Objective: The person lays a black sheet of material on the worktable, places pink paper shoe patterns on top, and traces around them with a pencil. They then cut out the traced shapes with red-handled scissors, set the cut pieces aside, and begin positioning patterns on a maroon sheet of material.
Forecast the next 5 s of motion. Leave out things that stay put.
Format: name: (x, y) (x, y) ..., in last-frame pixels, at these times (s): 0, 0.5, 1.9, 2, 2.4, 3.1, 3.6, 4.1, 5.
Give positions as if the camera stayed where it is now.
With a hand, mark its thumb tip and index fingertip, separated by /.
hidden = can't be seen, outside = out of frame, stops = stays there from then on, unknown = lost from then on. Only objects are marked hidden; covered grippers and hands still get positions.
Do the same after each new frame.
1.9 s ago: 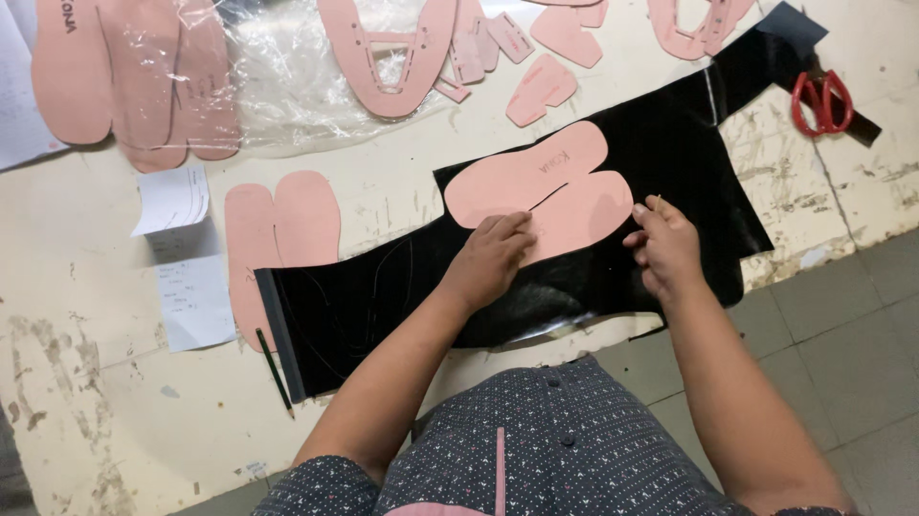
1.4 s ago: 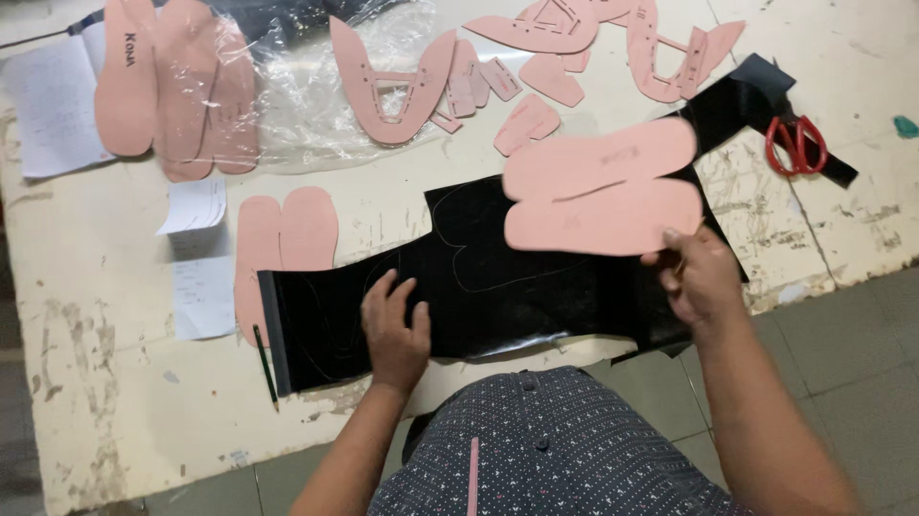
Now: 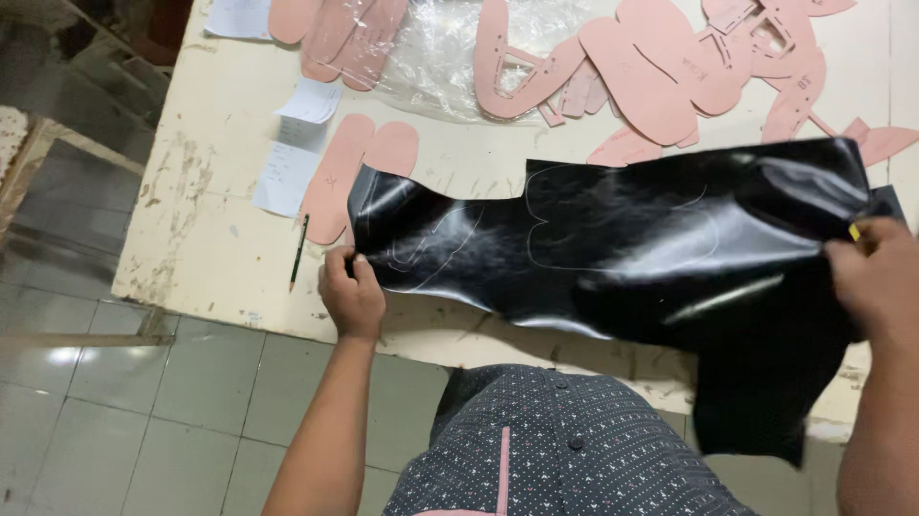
large glossy black sheet: (617, 244) (671, 123) (714, 96) (716, 121) (625, 209) (617, 200) (627, 195) stops
red-handled scissors: outside outside outside outside outside (738, 362) (604, 316) (530, 298) (554, 325)
thin yellow marking pen: (856, 231) hidden (655, 263) stops
left hand: (361, 258)/(357, 250) (547, 370)/(557, 369) (571, 11)/outside (512, 79)/(489, 41) (517, 243)/(497, 232) (617, 319)/(623, 337) (590, 300)/(608, 312) (526, 282)/(537, 289) (552, 301)/(560, 315)
right hand: (828, 234)/(846, 227) (841, 63)/(867, 19) outside outside (914, 291)/outside (716, 376)/(716, 364) (617, 361)/(620, 344) (399, 393)/(394, 379) (597, 379)/(635, 352)

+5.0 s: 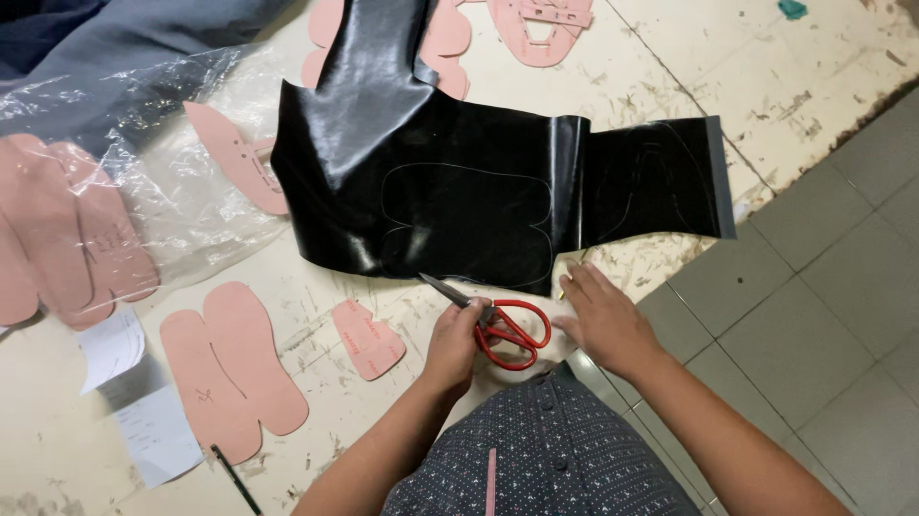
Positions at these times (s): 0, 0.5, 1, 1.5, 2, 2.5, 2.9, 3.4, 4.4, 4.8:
red-handled scissors: (492, 320) (493, 317) (495, 319) (491, 320) (546, 340) (767, 218) (754, 281) (587, 314) (574, 280) (576, 270)
thin yellow marking pen: (580, 262) (588, 293) hidden hidden hidden hidden hidden hidden hidden hidden
left hand: (474, 301)/(490, 304) (476, 301)/(493, 303) (476, 304)/(490, 304) (474, 307)/(490, 306) (521, 320)/(537, 315) (476, 286)/(497, 288) (507, 257)/(526, 265) (532, 275)/(540, 286) (535, 285)/(543, 297) (532, 288)/(540, 300)
right hand: (560, 324)/(565, 277) (590, 342)/(584, 331) outside (518, 342)/(505, 334) (544, 362)/(548, 341) (727, 224)/(768, 221) (720, 281)/(733, 286) (575, 313)/(557, 334) (564, 280)/(545, 305) (564, 266)/(551, 294)

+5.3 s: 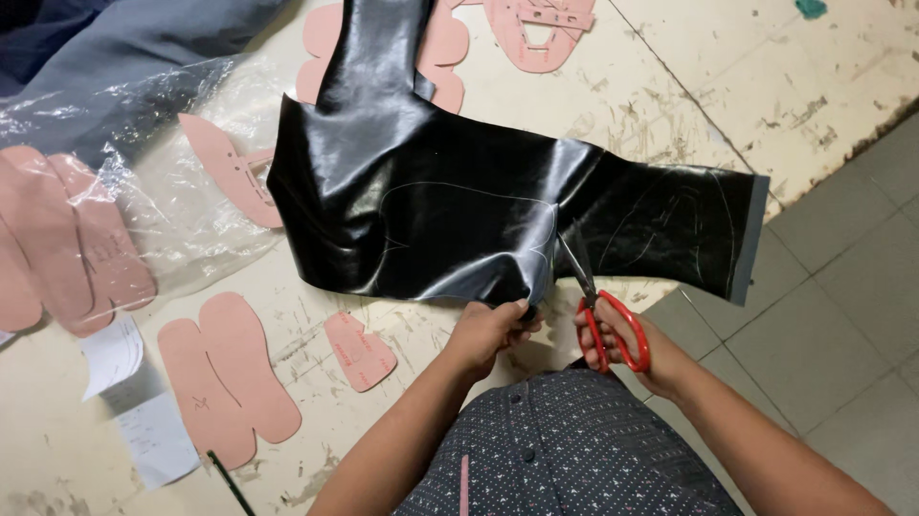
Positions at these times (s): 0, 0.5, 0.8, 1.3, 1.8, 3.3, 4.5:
large glossy black sheet: (445, 193) (440, 192) (433, 191) (437, 182) (438, 187) (427, 182) (426, 186)
red-handled scissors: (597, 304) (595, 230) (591, 226) (602, 225) (575, 218) (503, 181) (627, 155)
left hand: (523, 300)/(533, 315) (505, 314)/(508, 323) (510, 324)/(508, 332) (553, 255)/(514, 249) (547, 217)/(544, 214) (559, 229)/(557, 227) (387, 280)/(340, 304)
right hand: (603, 297)/(579, 319) (593, 224)/(595, 255) (592, 225)/(601, 253) (599, 228)/(616, 249) (575, 224)/(597, 235) (500, 186)/(519, 198) (633, 189)/(638, 151)

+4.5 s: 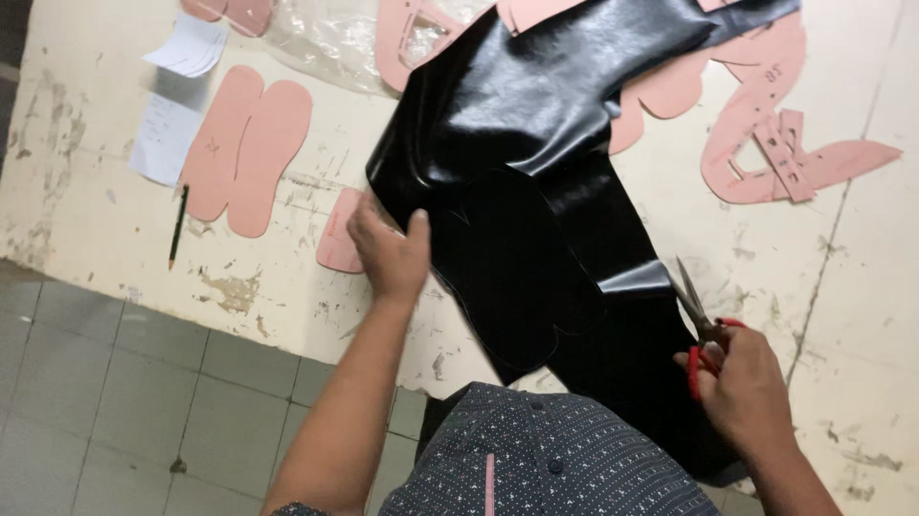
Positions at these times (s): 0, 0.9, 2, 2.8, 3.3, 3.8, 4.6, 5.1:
large glossy black sheet: (531, 179) (604, 199) (572, 182) (571, 183) (568, 182) (566, 185) (576, 181) (582, 186)
red-handled scissors: (704, 330) (553, 401) (489, 337) (497, 315) (501, 300) (499, 293) (657, 391) (625, 371)
small rectangular black piece: hidden hidden hidden hidden hidden hidden (604, 321) (582, 338)
left hand: (426, 213)/(377, 192) (483, 271)/(478, 277) (487, 294)/(481, 303) (474, 296)/(472, 300) (472, 299)/(461, 307) (469, 297)/(460, 311) (504, 317)/(488, 307) (499, 328)/(492, 314)
right hand: (675, 357)/(715, 336) (540, 415)/(550, 408) (483, 333)/(465, 340) (495, 306)/(474, 320) (501, 290)/(475, 307) (495, 283)/(470, 300) (619, 387)/(655, 407) (607, 397)/(633, 366)

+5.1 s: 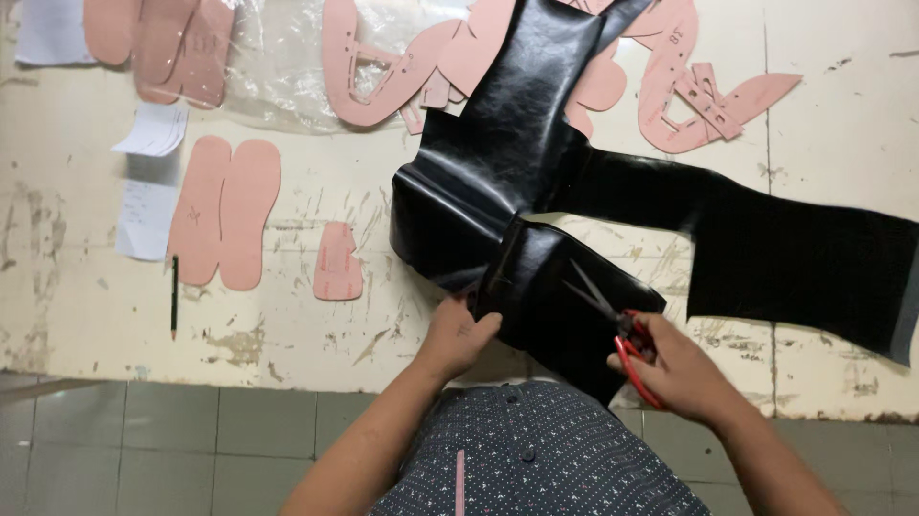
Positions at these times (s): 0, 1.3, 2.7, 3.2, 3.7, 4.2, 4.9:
large glossy black sheet: (538, 172) (512, 178) (520, 163) stops
red-handled scissors: (622, 330) (569, 242) (529, 323) (402, 332) (404, 337) stops
small rectangular black piece: (574, 308) (552, 301) (227, 306) (186, 260) (216, 249) (257, 254) (311, 275)
left hand: (496, 318)/(487, 309) (479, 327)/(462, 321) (178, 320)/(198, 293) (141, 237)/(149, 219) (184, 254)/(146, 241) (261, 290)/(256, 276) (315, 304)/(320, 299)
right hand: (612, 357)/(628, 324) (571, 264)/(595, 251) (555, 327)/(564, 301) (451, 343)/(456, 314) (478, 329)/(489, 311) (529, 277)/(538, 266) outside

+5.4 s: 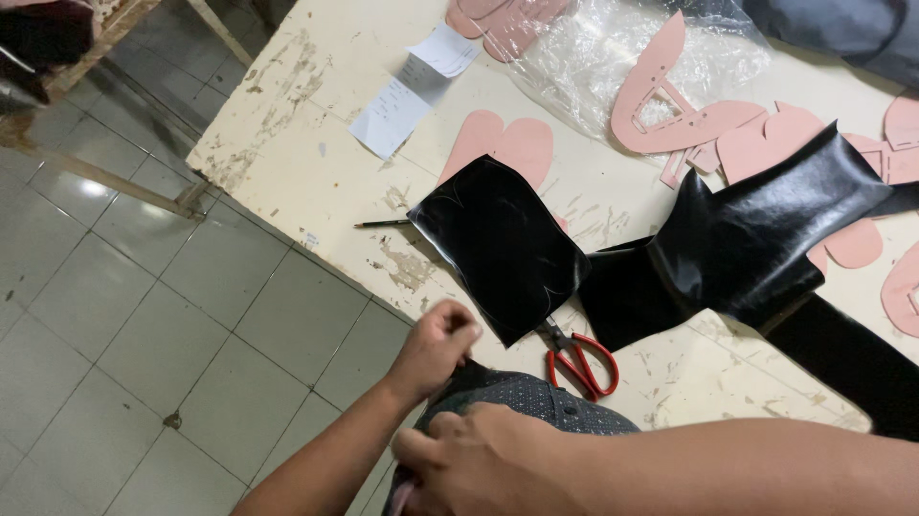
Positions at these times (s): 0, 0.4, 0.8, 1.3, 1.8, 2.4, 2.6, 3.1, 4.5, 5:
thin yellow marking pen: hidden hidden hidden hidden (585, 259) (510, 186) (503, 185) (497, 188) (510, 235) hidden
small rectangular black piece: (498, 248) (498, 248) (498, 248) (498, 248) (500, 254) (492, 257) (490, 257) (488, 257) (495, 259) (329, 101)
left hand: (479, 331)/(475, 329) (475, 454)/(495, 459) (478, 437)/(487, 416) (444, 278)/(447, 271) (453, 245)/(451, 255) (442, 249)/(440, 261) (441, 249)/(439, 262) (442, 250)/(438, 265) (438, 256)/(439, 265) (285, 158)/(295, 140)
right hand: (447, 511)/(448, 493) outside (423, 499)/(420, 491) (389, 427)/(377, 422) (574, 268)/(550, 272) (497, 188)/(497, 182) (492, 188)/(492, 182) (487, 189)/(488, 183) (518, 234)/(504, 228) (530, 283)/(542, 264)

